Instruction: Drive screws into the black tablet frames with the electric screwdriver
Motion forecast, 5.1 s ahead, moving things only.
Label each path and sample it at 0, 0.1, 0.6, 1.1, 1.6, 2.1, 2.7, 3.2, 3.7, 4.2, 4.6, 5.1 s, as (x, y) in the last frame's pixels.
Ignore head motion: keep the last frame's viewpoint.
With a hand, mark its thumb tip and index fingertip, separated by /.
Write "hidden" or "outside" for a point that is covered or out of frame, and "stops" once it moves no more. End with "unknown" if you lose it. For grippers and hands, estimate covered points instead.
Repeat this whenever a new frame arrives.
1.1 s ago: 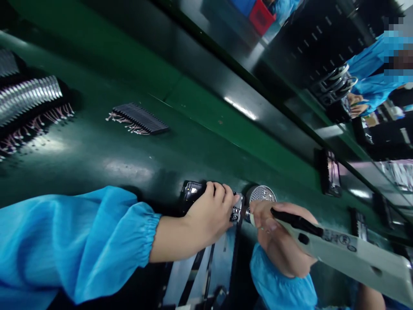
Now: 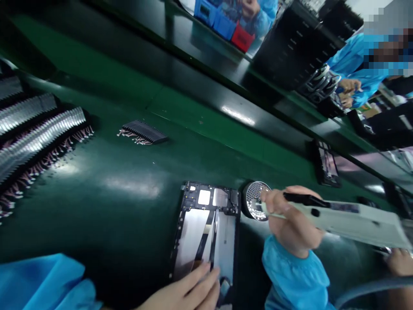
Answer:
white electric screwdriver: (339, 220) (367, 228) (318, 206) (313, 202) (315, 203) (369, 262) (330, 276) (320, 274) (323, 270) (352, 216) (324, 203) (321, 201)
black tablet frame: (206, 245) (207, 246) (216, 185) stops
left hand: outside/(218, 296) (205, 304)/(208, 286) (223, 226)/(223, 211) (222, 219)/(229, 219) (226, 235)/(228, 235) (227, 241)/(224, 238) (224, 241)/(227, 231) (222, 244)/(230, 228) (218, 236)/(227, 225) (221, 230)/(227, 224) (218, 229)/(224, 226) (217, 229)/(223, 227)
right hand: (283, 202)/(291, 192) (306, 206)/(315, 198) (284, 196)/(290, 190) (278, 193)/(285, 188) (278, 193)/(284, 189) (299, 232)/(316, 221) (267, 244)/(276, 235) (261, 244)/(269, 238) (268, 241)/(276, 233) (306, 200)/(315, 192) (286, 194)/(292, 189) (284, 192)/(291, 188)

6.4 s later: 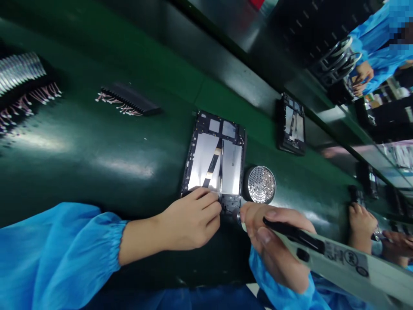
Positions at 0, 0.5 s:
white electric screwdriver: (336, 263) (318, 256)

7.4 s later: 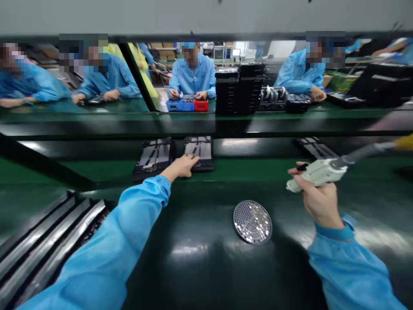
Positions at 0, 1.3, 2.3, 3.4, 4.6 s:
white electric screwdriver: hidden (322, 183) (269, 207) (309, 201) (315, 183)
black tablet frame: (199, 152) (199, 226) (199, 226) (199, 226) (205, 289)
left hand: (192, 172)/(199, 157) (148, 192)/(141, 193) (157, 199)/(152, 199) (210, 185)/(213, 182) (224, 241)/(225, 221)

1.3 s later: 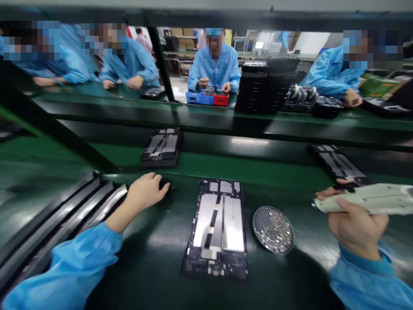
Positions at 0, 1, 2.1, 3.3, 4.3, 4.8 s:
white electric screwdriver: (368, 200) (302, 217) (363, 221) (369, 200) (280, 219) (280, 218)
black tablet frame: (217, 226) (217, 226) (217, 226) (222, 287) (220, 302) (220, 302)
left hand: (165, 182)/(158, 182) (174, 190)/(168, 188) (229, 183)/(232, 180) (239, 241)/(241, 221) (248, 257)/(244, 231) (247, 259)/(245, 233)
right hand: (336, 196)/(342, 185) (268, 215)/(271, 209) (306, 209)/(313, 198) (328, 196)/(330, 184) (249, 218)/(247, 209) (252, 218)/(251, 210)

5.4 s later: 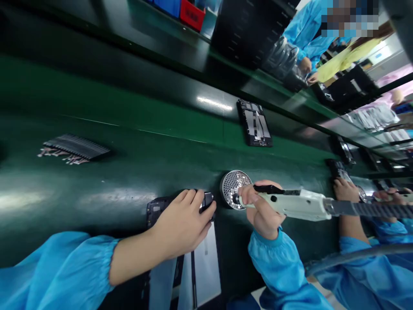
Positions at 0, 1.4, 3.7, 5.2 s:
white electric screwdriver: (290, 203) (271, 234) hidden (272, 182)
black tablet frame: (255, 122) (255, 122) (228, 113) (178, 231)
small black speaker module: (206, 201) (212, 211) hidden hidden
left hand: (209, 220)/(213, 202) (211, 224)/(208, 193) (214, 129)/(214, 119) (111, 155)/(106, 157)
right hand: (254, 196)/(261, 187) (222, 215)/(221, 204) unknown

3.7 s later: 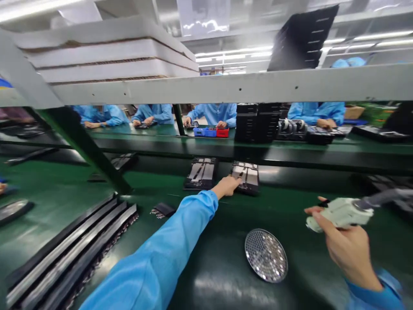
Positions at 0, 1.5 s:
black tablet frame: (246, 177) (202, 276)
left hand: (238, 190)/(238, 183) (176, 212)/(173, 214)

